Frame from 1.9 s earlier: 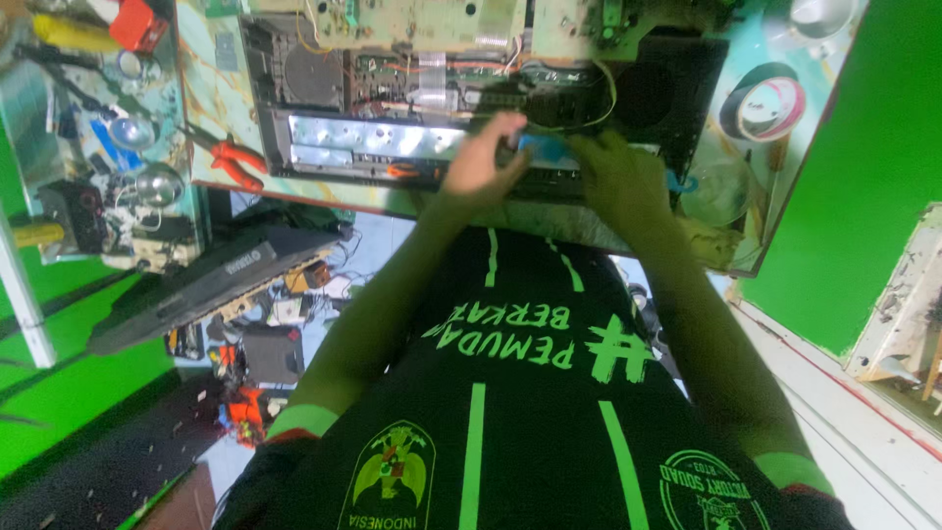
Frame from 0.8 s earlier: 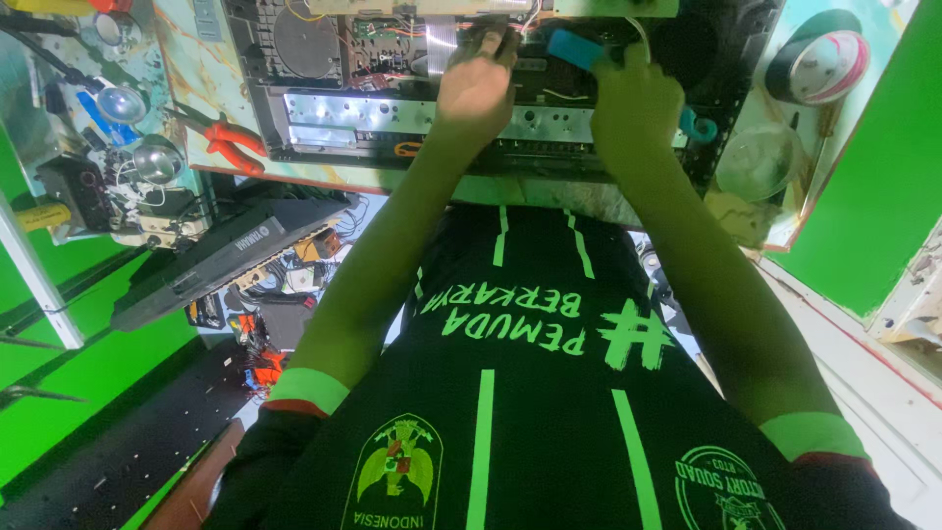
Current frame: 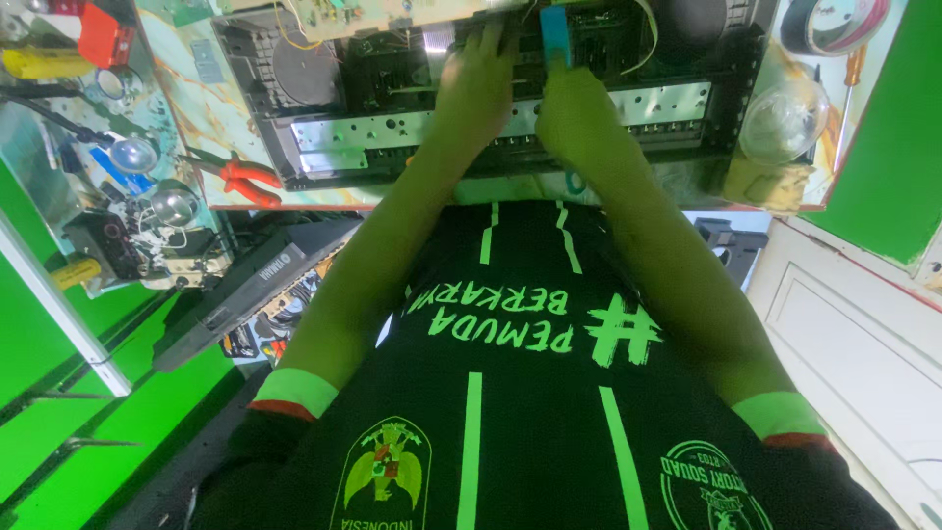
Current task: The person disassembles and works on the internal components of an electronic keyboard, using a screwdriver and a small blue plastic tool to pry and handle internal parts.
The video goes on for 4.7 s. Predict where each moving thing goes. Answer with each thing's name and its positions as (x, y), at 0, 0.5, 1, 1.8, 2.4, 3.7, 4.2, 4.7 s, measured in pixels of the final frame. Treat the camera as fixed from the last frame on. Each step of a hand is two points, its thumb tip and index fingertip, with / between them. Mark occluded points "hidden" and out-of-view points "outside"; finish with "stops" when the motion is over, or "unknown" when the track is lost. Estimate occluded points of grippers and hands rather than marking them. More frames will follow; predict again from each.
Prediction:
blue plastic brush: (559, 81) (544, 103) (539, 99) (543, 84) (576, 52) (579, 53) (597, 39) (577, 36)
left hand: (501, 78)/(504, 53) (496, 82)/(509, 36) (508, 63)/(507, 30) (471, 77)/(482, 18) (468, 72)/(470, 15) stops
right hand: (547, 105)/(554, 85) (553, 119)/(544, 84) (545, 101)/(536, 65) (558, 88)/(542, 54) (569, 73)/(557, 28) (572, 51)/(564, 25) (583, 42)/(575, 5) (560, 31)/(557, 11)

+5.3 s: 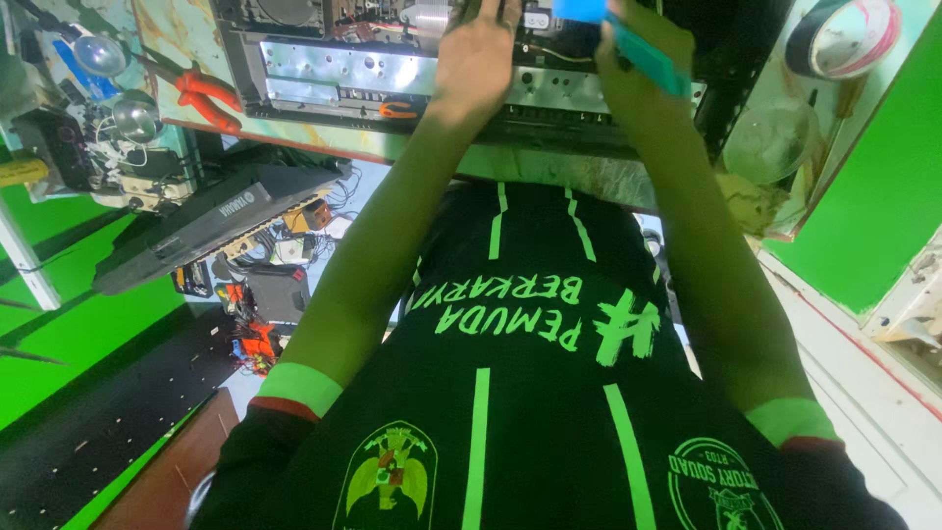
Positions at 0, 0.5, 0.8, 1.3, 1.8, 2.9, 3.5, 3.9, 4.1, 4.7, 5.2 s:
blue plastic brush: (623, 40) (652, 42) (646, 39) (652, 41) (625, 35) (611, 34) (678, 26) (679, 50) (646, 55) (704, 178) (654, 158)
left hand: (494, 42)/(504, 6) (499, 41)/(503, 24) (494, 48)/outside (500, 46)/outside (495, 43)/outside (503, 37)/outside (510, 66)/(522, 22) (507, 44)/(488, 10) (529, 52)/outside (596, 173)/(615, 104) (571, 134)/(575, 59)
right hand: (607, 28)/(601, 23) (644, 45)/(638, 31) (625, 34)/(622, 38) (643, 29)/(640, 16) (616, 26)/(610, 34) (593, 43)/(592, 13) (657, 12)/outside (657, 42)/(666, 16) (631, 54)/(644, 26) (681, 149)/(657, 147) (664, 143)/(626, 145)

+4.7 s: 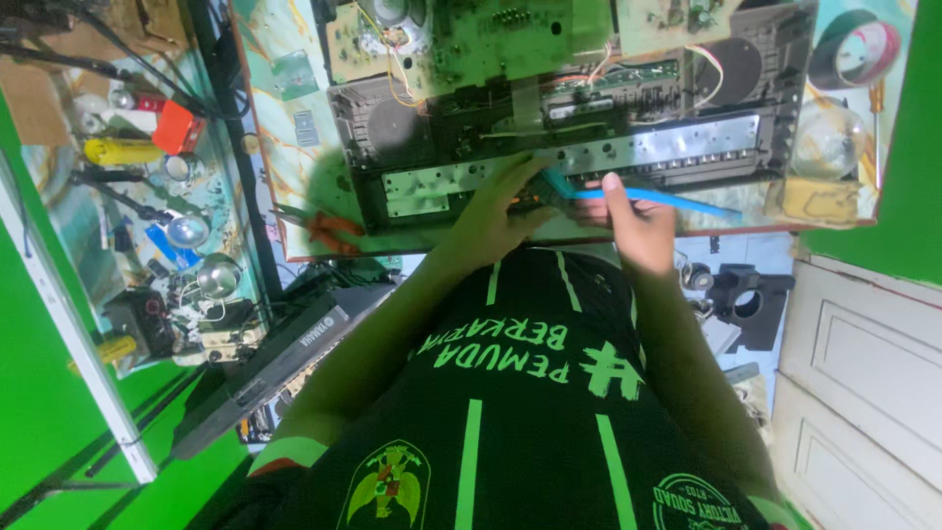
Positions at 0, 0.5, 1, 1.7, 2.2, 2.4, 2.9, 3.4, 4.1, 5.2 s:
blue plastic brush: (630, 194) (588, 191) (434, 220) (299, 237) (315, 199) (316, 189) (285, 194) (244, 151) stops
left hand: (548, 215)/(543, 160) (520, 191)/(507, 139) (396, 206)/(356, 159) (259, 219)/(237, 201) (286, 176)/(274, 165) (290, 176)/(274, 162) (281, 196)/(277, 208) (346, 209)/(350, 199) (452, 206)/(456, 200) (484, 114)/(483, 92)
right hand: (612, 181)/(596, 186) (600, 181)/(575, 192) (518, 246)/(503, 231) (361, 270)/(372, 265) (344, 242)/(357, 213) (361, 239)/(362, 229) (359, 226)/(364, 222) (454, 216)/(452, 216) (577, 201)/(576, 177) (580, 116)/(579, 108)

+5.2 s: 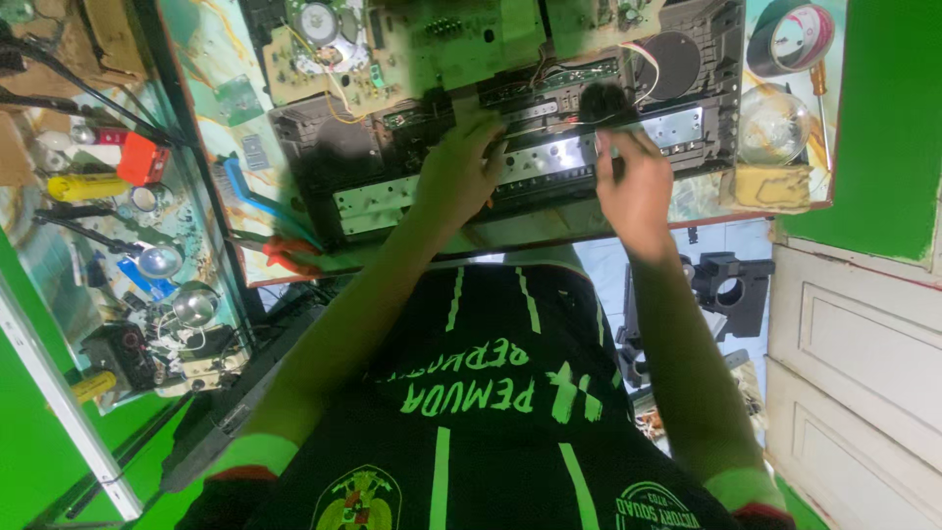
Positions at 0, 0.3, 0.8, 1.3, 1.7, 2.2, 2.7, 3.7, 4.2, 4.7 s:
small circuit board with wires: (411, 155) (411, 155) (411, 155) (411, 155) (411, 155) (411, 155) (411, 155) (372, 214) (364, 222) (378, 213)
left hand: (503, 147)/(501, 125) (478, 132)/(479, 125) (462, 130)/(467, 111) (482, 119)/(485, 102) (481, 119)/(479, 105) (477, 139)/(468, 108) (337, 160)/(320, 147) (410, 194)/(395, 176) (408, 191)/(394, 169) (390, 175)/(392, 173)
right hand: (603, 144)/(602, 135) (579, 109)/(576, 102) (567, 103)/(565, 100) (512, 107)/(509, 90) (553, 121)/(548, 104) (548, 125)/(543, 107) (469, 170)/(469, 163) (445, 186)/(442, 161) (441, 173)/(435, 164) (453, 173)/(439, 164)

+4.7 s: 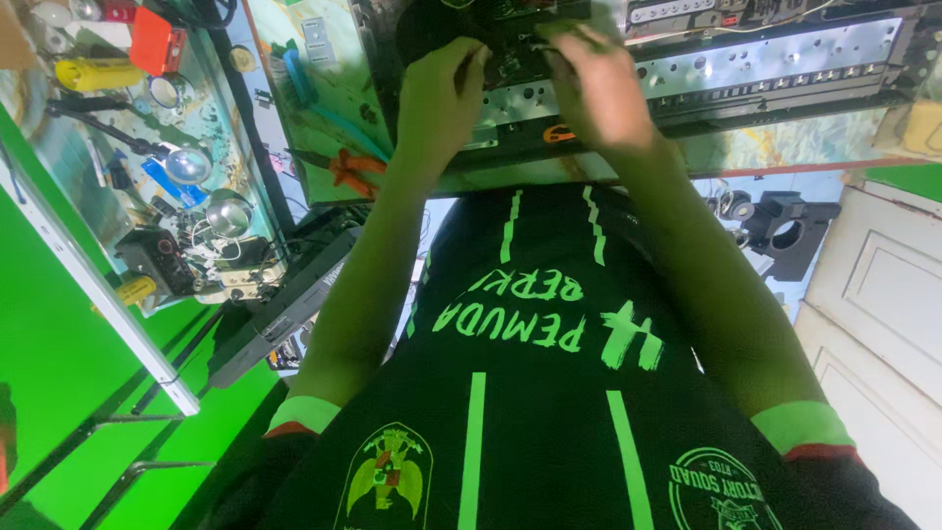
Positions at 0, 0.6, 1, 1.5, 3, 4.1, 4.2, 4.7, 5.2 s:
small circuit board with wires: (523, 62) (527, 84) (526, 57) (520, 72) (522, 76) (526, 54) (526, 53) (531, 58) (519, 66)
left hand: (488, 53)/(488, 52) (515, 107)/(513, 94) (495, 82)/(488, 56) (500, 64)/(509, 73) (495, 69)/(499, 61) (470, 47)/(495, 44) (471, 48)/(497, 42) (476, 44)/(517, 33) (502, 67)/(502, 42)
right hand: (562, 56)/(545, 43) (545, 94)/(535, 65) (544, 64)/(549, 55) (538, 85)/(535, 76) (550, 72)/(541, 70) (547, 57)/(545, 52) (551, 62)/(542, 53) (548, 62)/(544, 60) (551, 63)/(529, 44)

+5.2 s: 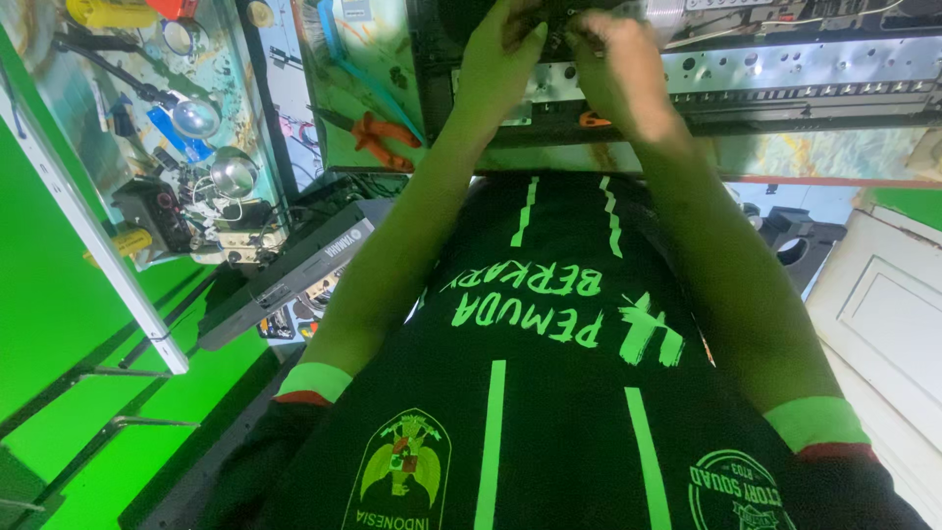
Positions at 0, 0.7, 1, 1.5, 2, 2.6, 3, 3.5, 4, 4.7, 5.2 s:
small circuit board with wires: (556, 32) (527, 34) (516, 32) (505, 24) (492, 5) outside outside outside stops
left hand: (539, 31)/(543, 3) (511, 32)/(518, 15) (498, 23)/(507, 5) (489, 30)/(479, 3) (474, 3)/outside outside outside outside outside outside outside
right hand: (592, 32)/(571, 9) (559, 67)/(542, 17) (543, 48)/(535, 19) (532, 36)/(519, 7) (509, 18)/outside (475, 16)/outside (474, 29)/(500, 8) (478, 19)/(508, 4) (477, 49)/(499, 35) (481, 25)/(483, 26) (455, 32)/(473, 15)

